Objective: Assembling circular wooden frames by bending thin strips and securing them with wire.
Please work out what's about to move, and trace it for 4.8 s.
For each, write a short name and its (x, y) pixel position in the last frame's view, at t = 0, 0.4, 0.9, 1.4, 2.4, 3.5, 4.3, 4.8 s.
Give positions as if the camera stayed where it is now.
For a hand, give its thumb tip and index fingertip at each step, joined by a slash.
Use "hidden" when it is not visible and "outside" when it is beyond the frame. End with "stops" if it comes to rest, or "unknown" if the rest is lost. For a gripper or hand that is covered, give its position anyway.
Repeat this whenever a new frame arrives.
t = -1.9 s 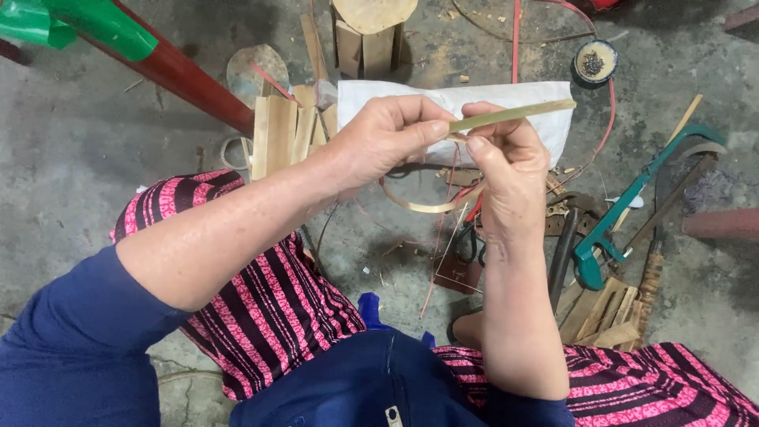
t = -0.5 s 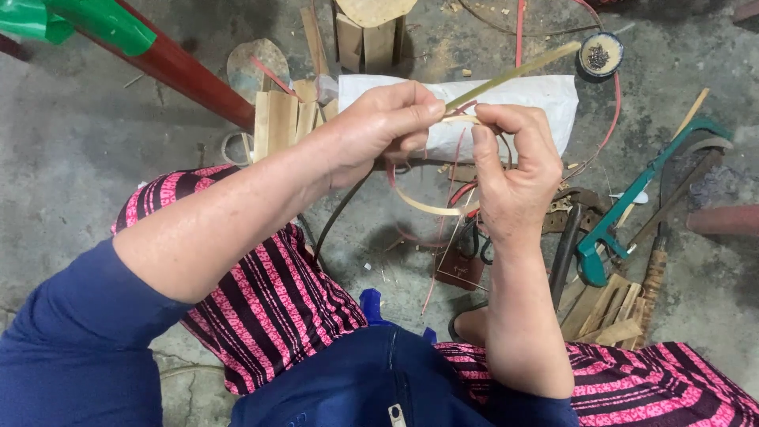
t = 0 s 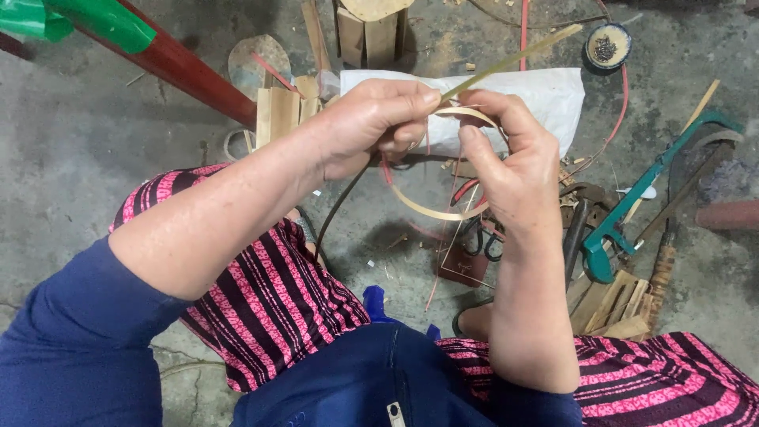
bamboo strip hoop: (448, 163) (446, 167) (441, 138) (441, 112) (405, 44) (417, 150) (376, 115) (395, 140)
thin pink binding strip: (421, 231) (447, 237) hidden hidden (441, 171) (584, 305) (393, 36) (421, 98)
left hand: (441, 100)/(441, 119) (448, 109)/(449, 135) (449, 106)/(440, 122) (437, 96)/(425, 115) (403, 64)/(398, 76) (405, 178)/(419, 180) (385, 90)/(352, 113) (415, 116)/(385, 138)
right hand: (466, 128)/(470, 99) (470, 129)/(475, 113) (504, 118)/(510, 93) (487, 108)/(506, 102) (446, 130)/(433, 132) (515, 112)/(495, 117) (694, 108)/(686, 85) (436, 133)/(446, 97)

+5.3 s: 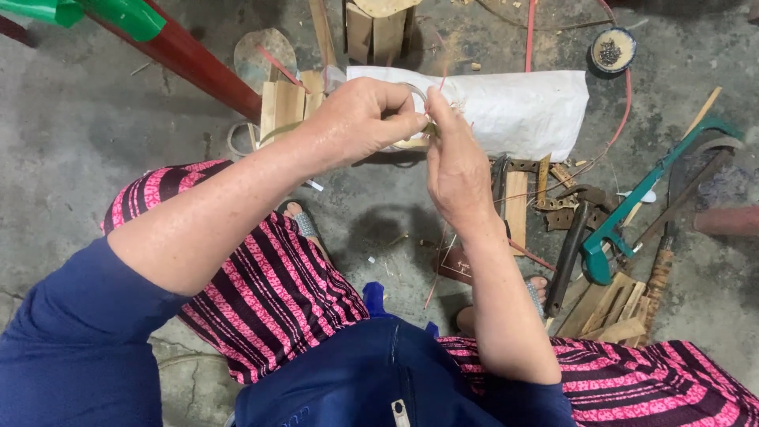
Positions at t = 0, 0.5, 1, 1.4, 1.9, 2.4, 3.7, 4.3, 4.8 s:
bamboo strip hoop: (406, 135) (408, 143) (400, 144) (413, 137) (412, 127) (413, 143) (370, 133) (415, 148) (398, 138)
thin pink binding strip: (444, 71) (426, 134) (425, 105) (468, 134) (451, 117) (448, 132) (503, 128) (450, 104) (431, 123)
left hand: (423, 117)/(389, 134) (425, 115)/(393, 135) (409, 101)/(396, 122) (428, 99)/(417, 123) (419, 88)/(391, 114) (423, 123)/(410, 143) (385, 99)/(358, 110) (433, 110)/(419, 125) (420, 88)/(414, 85)
right hand: (439, 139)/(435, 96) (442, 135)/(441, 135) (436, 132)/(461, 96) (410, 133)/(442, 98) (465, 129)/(461, 131) (458, 122)/(451, 133) (548, 142)/(553, 145) (416, 129)/(430, 118) (428, 138)/(411, 149)

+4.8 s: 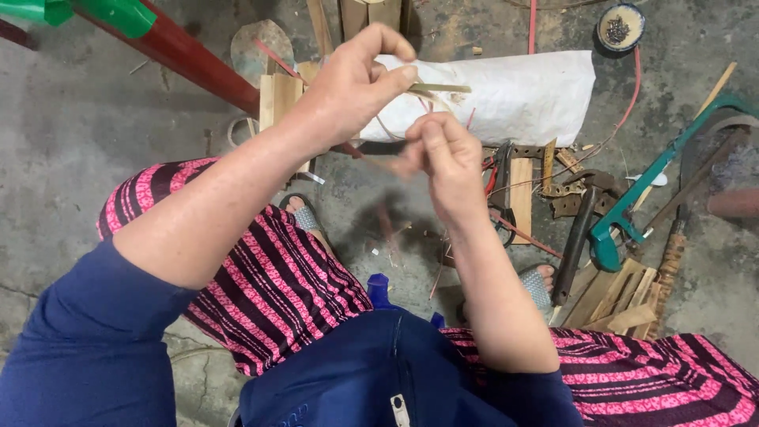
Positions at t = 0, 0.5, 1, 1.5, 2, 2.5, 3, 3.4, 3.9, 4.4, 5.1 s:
bamboo strip hoop: (394, 126) (414, 126) (416, 102) (405, 90) (396, 111) (386, 128) (392, 105) (406, 127) (411, 138) (413, 139) (402, 113)
thin pink binding strip: (427, 109) (433, 127) (431, 82) (417, 56) (407, 103) (398, 68) (388, 25) (429, 47) (440, 61) (439, 117) (436, 93)
left hand: (414, 73)/(408, 71) (431, 103)/(410, 118) (433, 134)/(409, 138) (429, 125)/(414, 132) (424, 134)/(401, 149) (418, 126)/(380, 147) (393, 56)/(386, 89) (430, 91)/(418, 120) (432, 107)/(413, 136) (433, 93)/(424, 127) (416, 62)/(403, 85)
right hand: (424, 125)/(408, 137) (467, 114)/(473, 93) (457, 132)/(452, 133) (449, 123)/(444, 113) (443, 135)/(438, 98) (532, 107)/(530, 78) (564, 86)/(557, 69) (459, 112)/(470, 81) (469, 133)/(467, 70) (443, 139)/(434, 133) (437, 116)/(441, 104)

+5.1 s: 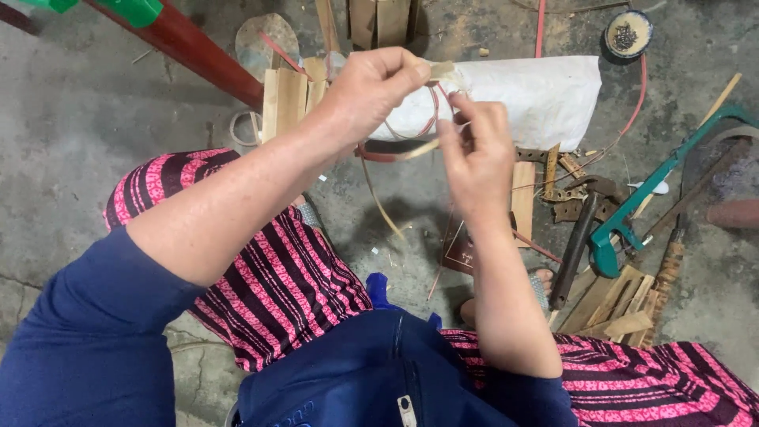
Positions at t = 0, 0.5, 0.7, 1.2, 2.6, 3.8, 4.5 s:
bamboo strip hoop: (413, 116) (422, 119) (421, 134) (428, 140) (320, 35) (398, 101) (418, 144)
thin pink binding strip: (447, 97) (472, 121) (471, 123) (465, 124) (463, 7) outside (450, 47)
left hand: (429, 65)/(415, 88) (438, 116)/(429, 127) (440, 134)/(431, 142) (450, 135)/(438, 148) outside (371, 26)/(366, 58) (410, 89)/(406, 109)
right hand: (448, 120)/(451, 108) (488, 121)/(478, 123) (495, 106)/(476, 116) (480, 107)/(465, 120) (524, 121)/(512, 112) (480, 163)/(503, 80) (487, 111)/(517, 61)

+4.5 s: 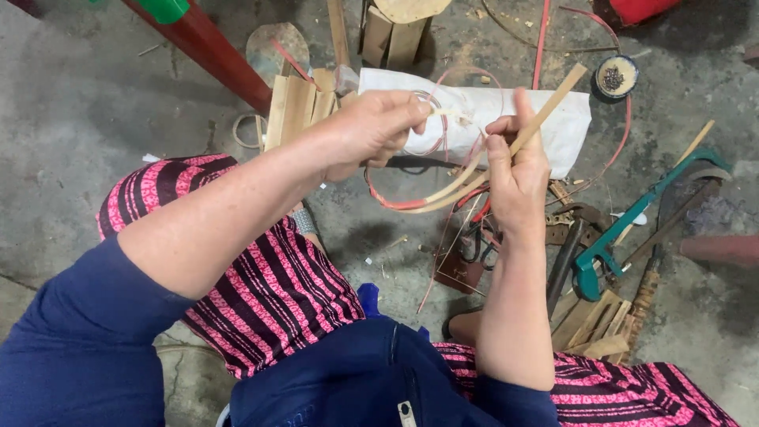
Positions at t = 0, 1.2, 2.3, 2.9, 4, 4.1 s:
bamboo strip hoop: (427, 160) (397, 130) (411, 134) (412, 107) (441, 180) (443, 184)
thin pink binding strip: (465, 74) (394, 59) (420, 51) (524, 48) (477, 92) (478, 98)
left hand: (425, 109)/(419, 126) (391, 81)/(388, 94) (406, 75)/(392, 100) (394, 46)/(387, 74) (448, 143)/(430, 164) (448, 148)/(435, 168)
right hand: (493, 135)/(523, 92) (509, 143)/(513, 119) (507, 155)/(481, 123) (545, 122)/(597, 105) (537, 130)/(561, 97) (532, 128)/(552, 94)

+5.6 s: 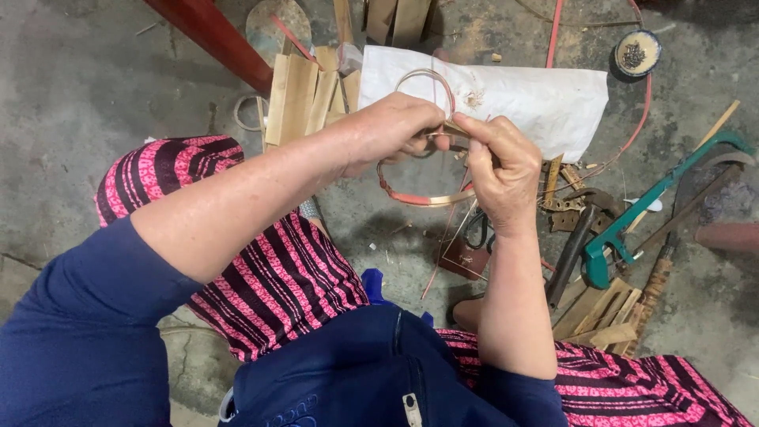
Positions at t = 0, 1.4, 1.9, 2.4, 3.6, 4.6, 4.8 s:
bamboo strip hoop: (429, 163) (429, 163) (426, 164) (428, 163) (430, 167) (439, 138) (441, 122)
thin pink binding strip: (441, 128) (484, 65) (447, 52) (632, 187) (634, 118) (421, 54) (413, 43)
left hand: (441, 120)/(445, 146) (457, 89)/(440, 142) (449, 77)/(434, 143) (451, 113)/(437, 140) (440, 130)/(442, 157) (423, 89)/(426, 108) (419, 70)/(416, 89)
right hand: (474, 136)/(457, 116) (473, 135)/(458, 114) (470, 135)/(455, 114) (478, 134)/(461, 118) (453, 142)/(451, 132) (508, 143)/(491, 115) (502, 145)/(487, 118)

